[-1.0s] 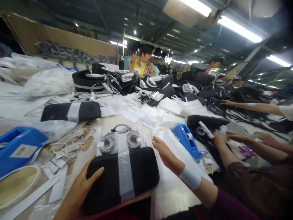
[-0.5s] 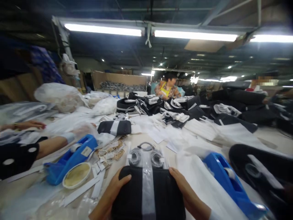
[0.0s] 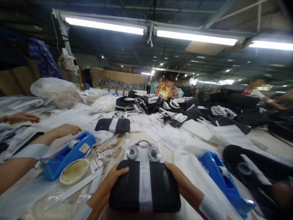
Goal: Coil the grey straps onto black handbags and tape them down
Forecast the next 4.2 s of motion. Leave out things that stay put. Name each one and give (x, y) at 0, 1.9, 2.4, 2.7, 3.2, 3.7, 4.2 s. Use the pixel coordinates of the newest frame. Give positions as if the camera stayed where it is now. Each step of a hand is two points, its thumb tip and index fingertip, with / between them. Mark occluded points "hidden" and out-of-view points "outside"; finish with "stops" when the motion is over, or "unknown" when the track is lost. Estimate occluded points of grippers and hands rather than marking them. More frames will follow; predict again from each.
black handbag with taped band: (145, 182) (114, 118) stops
black handbag with grey straps: (172, 119) (172, 119) (172, 119) (172, 119) (172, 119) (171, 116) (166, 112)
left hand: (130, 168)/(129, 165) (149, 137)/(151, 136) (151, 144)/(153, 142) stops

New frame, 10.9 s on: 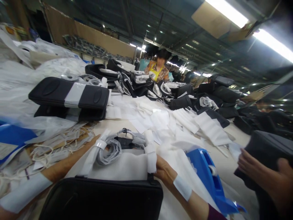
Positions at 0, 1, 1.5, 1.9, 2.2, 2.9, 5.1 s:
black handbag with grey straps: hidden (116, 163) (113, 180) (109, 187) (110, 191) (112, 195) (108, 204)

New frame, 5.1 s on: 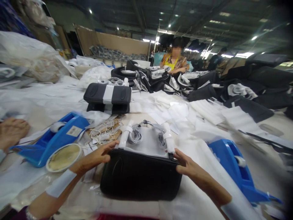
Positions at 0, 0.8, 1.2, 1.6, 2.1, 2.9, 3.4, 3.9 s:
left hand: (115, 157)/(122, 145) (120, 156)/(119, 150) (120, 159)/(119, 150) (120, 156)/(120, 149) (122, 153)/(119, 150) (143, 159)/(154, 152) stops
right hand: (179, 167)/(167, 151) (171, 161)/(169, 161) (170, 161)/(170, 164) (168, 159)/(168, 160) (164, 155)/(169, 160) (162, 154)/(168, 160) (164, 137)/(168, 129) unknown

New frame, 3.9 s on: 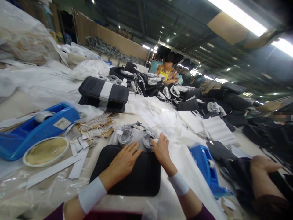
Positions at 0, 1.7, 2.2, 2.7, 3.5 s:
strip of wrapping paper: hidden hidden (121, 111) (117, 116) hidden

